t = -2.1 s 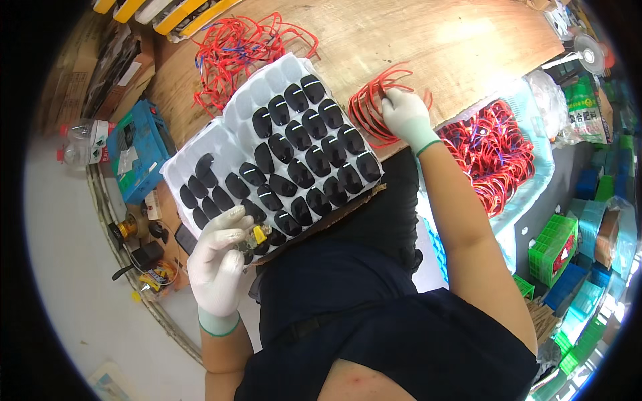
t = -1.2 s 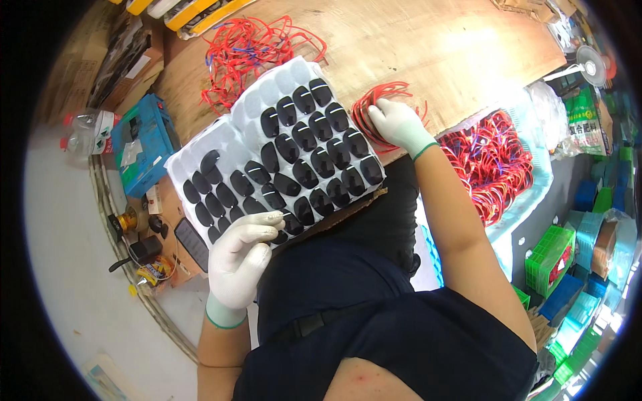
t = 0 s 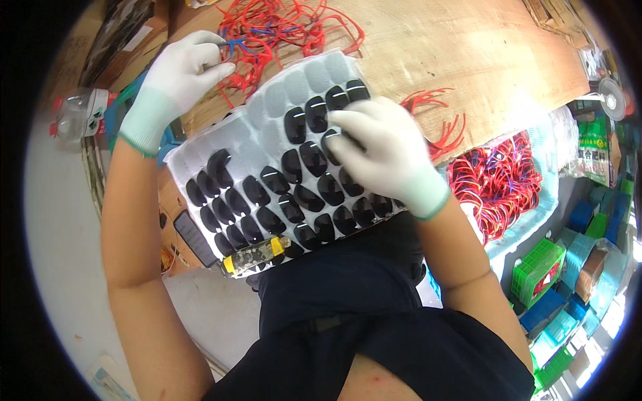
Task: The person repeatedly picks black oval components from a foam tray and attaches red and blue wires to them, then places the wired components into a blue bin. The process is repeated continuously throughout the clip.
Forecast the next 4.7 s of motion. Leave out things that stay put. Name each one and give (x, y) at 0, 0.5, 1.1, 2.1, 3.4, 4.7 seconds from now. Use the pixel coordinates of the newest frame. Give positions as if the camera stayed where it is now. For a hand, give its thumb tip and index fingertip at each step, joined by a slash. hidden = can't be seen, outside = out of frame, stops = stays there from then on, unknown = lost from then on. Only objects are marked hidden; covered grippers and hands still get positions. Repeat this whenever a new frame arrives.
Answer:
red and blue sunglasses frame: (235, 46) (146, 118) (168, 57) (252, 255) (277, 301) (342, 292)
black oval lens: (295, 125) (290, 119) (304, 234) (276, 280) (282, 313) (347, 337)
left hand: (225, 69)/(198, 70) (181, 130)/(160, 107) (194, 68)/(182, 62) (266, 280)/(255, 249) (279, 318)/(280, 295) (215, 149)/(197, 153)
right hand: (338, 139)/(339, 124) (298, 123)/(301, 105) (328, 241)/(310, 223) (283, 281)/(270, 257) (296, 311)/(286, 306) (350, 330)/(325, 299)

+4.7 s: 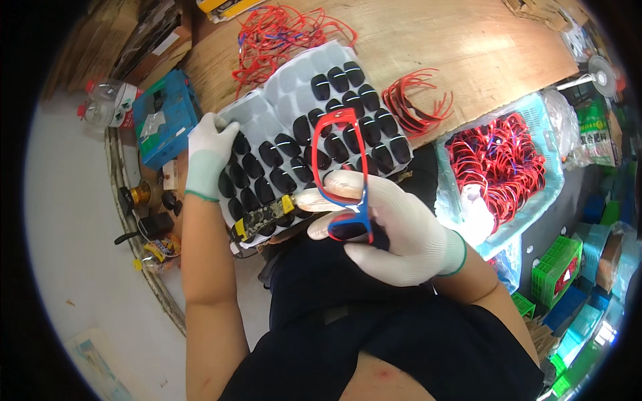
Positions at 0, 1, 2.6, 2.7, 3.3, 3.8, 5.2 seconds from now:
red and blue sunglasses frame: (343, 182) (310, 187) (425, 69) (423, 76) (418, 94) stops
red and blue sunglasses frame: hidden hidden (242, 36) (242, 40) (216, 31) (191, 97) (312, 206)
black oval lens: (234, 133) (305, 195) (424, 67) (422, 73) hidden hidden hidden
black oval lens: (320, 87) (320, 87) (320, 87) (320, 87) (320, 87) (321, 85) (305, 214)
left hand: (237, 124)/(221, 129) (281, 194)/(292, 188) (275, 60)/(265, 61) (273, 62)/(262, 69) (207, 33)/(218, 31) (194, 120)/(191, 83) (296, 235)/(300, 238)
right hand: (355, 247)/(326, 180) (325, 212)/(320, 216) (426, 88)/(427, 91) (426, 88)/(428, 91) (426, 89)/(429, 86) (328, 87)/(333, 75) (326, 192)/(315, 205)

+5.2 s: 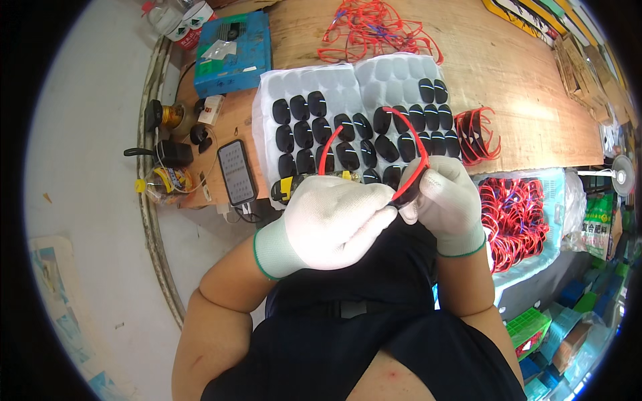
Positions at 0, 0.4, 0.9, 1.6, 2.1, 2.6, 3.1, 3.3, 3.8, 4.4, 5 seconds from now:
red and blue sunglasses frame: (406, 185) (400, 177) (428, 192) (427, 147) (403, 150) (398, 148) (405, 147) (410, 151) (403, 148) (382, 142) (404, 138)
black oval lens: (409, 188) (413, 181) (427, 194) (422, 177) hidden hidden hidden hidden hidden (387, 173) (411, 173)
black oval lens: (317, 103) (317, 103) (317, 103) (313, 99) (384, 153) (390, 149) (390, 140) (397, 138) (389, 136) (353, 114) (366, 117)
left hand: (382, 207)/(384, 211) (389, 192)/(395, 187) (396, 209)/(417, 186) (321, 102)/(304, 92) (369, 130)/(381, 133) (373, 132)/(387, 139) (383, 153)/(387, 155) (389, 154)/(389, 162) (384, 149)/(387, 158) (334, 106)/(352, 106) (369, 123)/(373, 106)
right hand: (423, 178)/(404, 186) (422, 195)/(410, 189) (421, 199)/(418, 213) (419, 193)/(430, 131) (394, 178)/(385, 171) (406, 166)/(395, 166) (398, 169)/(394, 157) (401, 167)/(398, 152) (401, 163)/(389, 158) (394, 185)/(373, 174) (406, 186)/(388, 158)

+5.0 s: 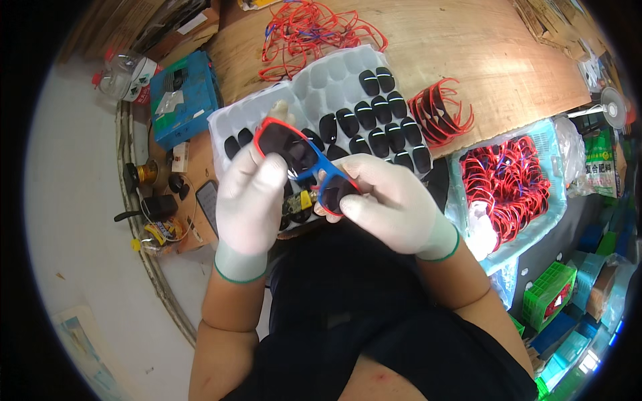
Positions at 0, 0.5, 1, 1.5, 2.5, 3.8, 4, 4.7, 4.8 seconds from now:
red and blue sunglasses frame: (315, 164) (431, 117) (438, 113) (442, 112) (450, 108) stops
red and blue sunglasses frame: hidden (263, 61) (231, 39) (249, 132) (330, 204) (305, 143) (301, 148) (294, 195) (298, 196)
black oval lens: (287, 146) (425, 103) hidden hidden hidden hidden hidden hidden hidden
black oval lens: (385, 79) (385, 79) (385, 79) (386, 79) (356, 191) (304, 161) (301, 164) (296, 207) (300, 209)
black oval lens: (397, 104) (397, 104) (397, 104) hidden hidden hidden (412, 79) (394, 104) (395, 105)
left hand: (280, 158)/(295, 129) (276, 80)/(271, 79) (244, 53)/(244, 63) (260, 151)/(280, 117) (339, 221)/(338, 194) (305, 159)/(302, 162) (299, 169)/(300, 167) (290, 221)/(295, 215) (292, 222)/(299, 218)
right hand: (347, 204)/(322, 180) (445, 131)/(440, 103) (447, 117)/(445, 108) (384, 83)/(392, 84) (361, 202)/(357, 172) (397, 89)/(393, 86) (415, 84)/(410, 79) (400, 105)/(403, 98) (406, 101)/(409, 96)

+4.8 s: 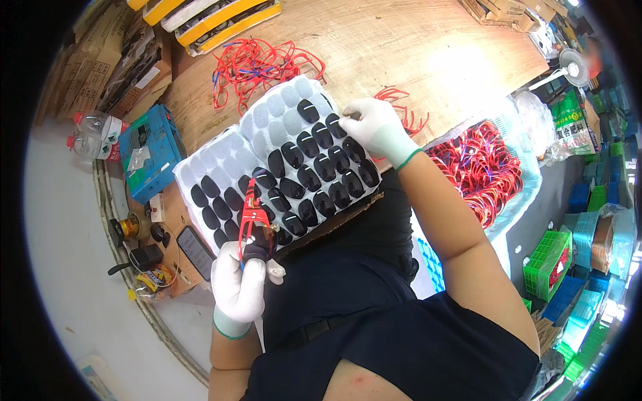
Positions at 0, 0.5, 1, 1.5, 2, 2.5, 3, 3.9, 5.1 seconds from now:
red and blue sunglasses frame: (252, 233) (298, 246) (285, 266) (265, 248) (266, 256) (275, 256) (281, 254) (273, 233) (258, 252)
black oval lens: (256, 244) (317, 239) (314, 256) (306, 225) (303, 243) (309, 246) (303, 252) (294, 261) hidden
black oval lens: (199, 195) (199, 195) (199, 195) (199, 195) (199, 195) (199, 195) (199, 195) (182, 205) (268, 254)
left hand: (251, 256)/(256, 251) (303, 259)/(301, 260) (281, 292)/(294, 281) (259, 272)/(271, 263) (258, 277)/(266, 278) (279, 281)/(276, 248) (274, 279)/(265, 249) (176, 204)/(178, 205) (243, 252)/(255, 249)
right hand: (344, 121)/(348, 115) (321, 244)/(312, 240) (298, 260)/(303, 274) (275, 232)/(272, 242) (281, 252)/(279, 261) (288, 270)/(278, 269) (285, 268)/(288, 259) (299, 271)/(268, 231) (279, 271)/(267, 262)

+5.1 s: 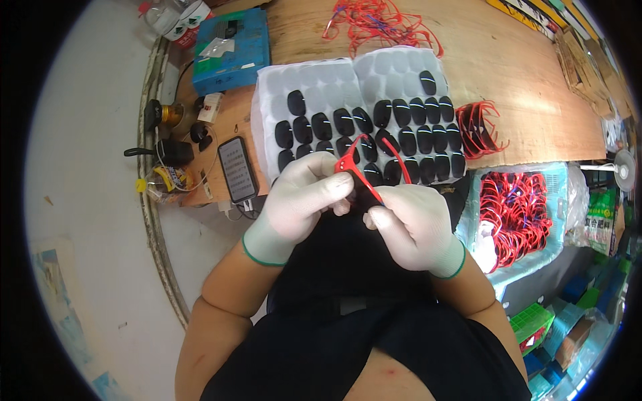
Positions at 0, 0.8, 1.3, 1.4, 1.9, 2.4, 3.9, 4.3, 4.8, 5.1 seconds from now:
red and blue sunglasses frame: (362, 184) (376, 182) (383, 200) (387, 200) (402, 200) (482, 124) (490, 122) stops
red and blue sunglasses frame: hidden hidden hidden hidden hidden hidden (313, 77) (320, 125) (356, 136) (353, 136)
black oval lens: (358, 192) (368, 182) (378, 201) (384, 202) (406, 202) hidden hidden hidden hidden hidden
left hand: (347, 177)/(350, 181) (361, 202)/(359, 200) (364, 211)/(367, 211) (370, 212)/(371, 211) (388, 208)/(391, 199) (369, 107)/(378, 103) (294, 44)/(307, 47) (307, 105)/(320, 78) (369, 162)/(367, 96) (340, 166)/(363, 129)
right hand: (373, 214)/(365, 199) (377, 210)/(373, 204) (379, 226)/(388, 217) (382, 225)/(397, 223) (408, 218)/(424, 212) (489, 123)/(488, 128) (414, 86)/(420, 75) (407, 82)/(413, 68) (412, 89)/(411, 84) (414, 88)/(411, 84)

